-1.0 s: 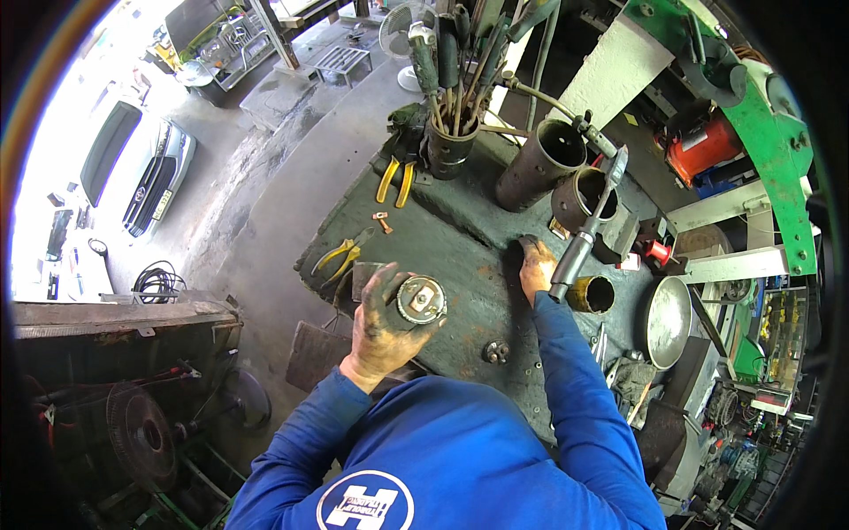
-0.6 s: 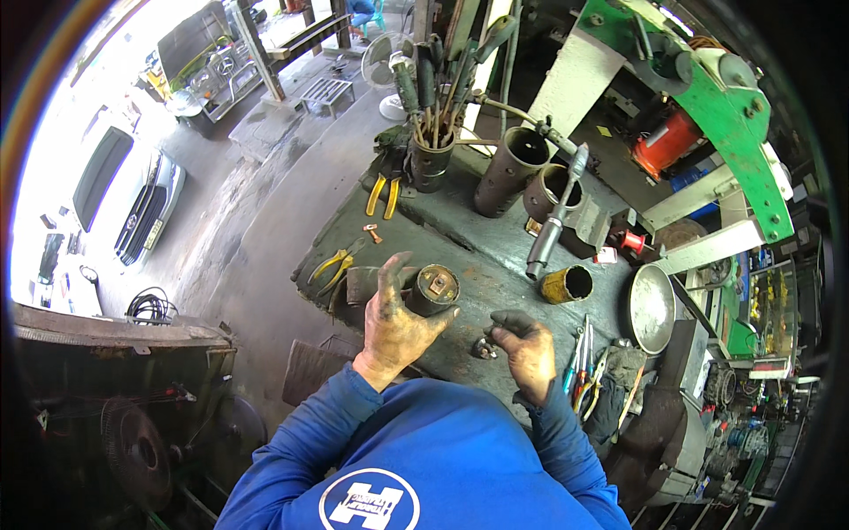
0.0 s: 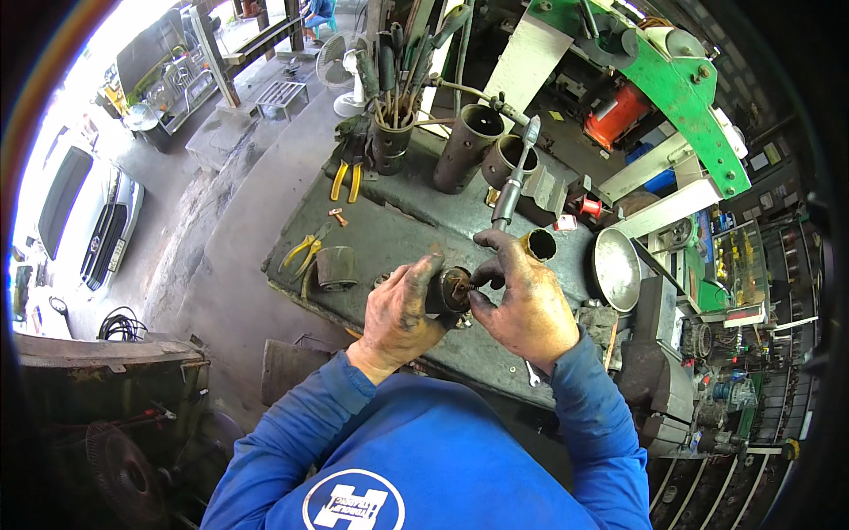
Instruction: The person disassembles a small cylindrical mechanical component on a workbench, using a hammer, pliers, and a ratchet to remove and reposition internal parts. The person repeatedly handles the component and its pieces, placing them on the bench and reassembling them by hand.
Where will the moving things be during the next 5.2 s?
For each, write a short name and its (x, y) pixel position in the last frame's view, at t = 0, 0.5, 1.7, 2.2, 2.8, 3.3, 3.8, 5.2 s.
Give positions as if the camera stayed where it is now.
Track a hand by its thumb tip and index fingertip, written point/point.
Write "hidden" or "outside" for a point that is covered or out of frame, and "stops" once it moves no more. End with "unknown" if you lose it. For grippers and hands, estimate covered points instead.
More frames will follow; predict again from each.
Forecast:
cylindrical solenoid body with copper contact: (450, 290) (448, 298) (470, 255) (451, 271) (417, 289) (409, 314) (419, 327) (417, 335)
black solenoid cap with terminal studs: (463, 321) hidden hidden hidden (459, 316) (481, 308) (485, 326) (490, 318)
left hand: (453, 305)/(437, 255) (460, 318)/(436, 261) (497, 284)/(469, 219) (459, 303)/(451, 254) (432, 314)/(415, 266) (420, 337)/(412, 293) (426, 347)/(418, 302) (425, 352)/(423, 315)
right hand: (474, 295)/(479, 237) (465, 307)/(466, 246) (461, 288)/(484, 247) (450, 312)/(473, 261) (448, 329)/(471, 307) (471, 329)/(486, 296) (472, 347)/(492, 303) (508, 311)/(469, 301)

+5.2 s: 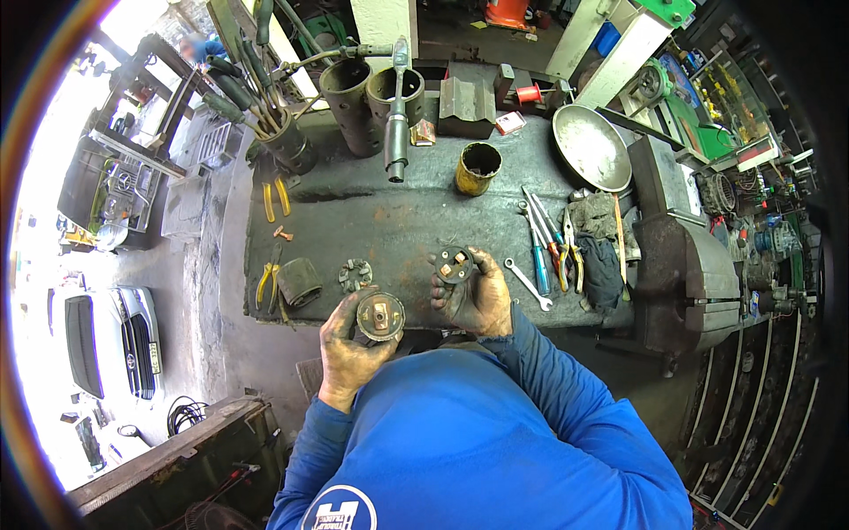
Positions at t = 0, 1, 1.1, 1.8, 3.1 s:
cylindrical solenoid body with copper contact: (379, 317) (380, 316) (380, 315) (379, 316) (361, 191)
black solenoid cap with terminal studs: (454, 265) (452, 270) (452, 271) (454, 268) (483, 80)
left hand: (397, 330)/(375, 295) (395, 329)/(374, 294) (396, 328)/(375, 294) (395, 329)/(375, 297) (390, 233)/(354, 166)
right hand: (475, 247)/(430, 255) (470, 251)/(432, 253) (470, 251)/(432, 253) (447, 291)/(472, 224) (469, 132)/(475, 30)

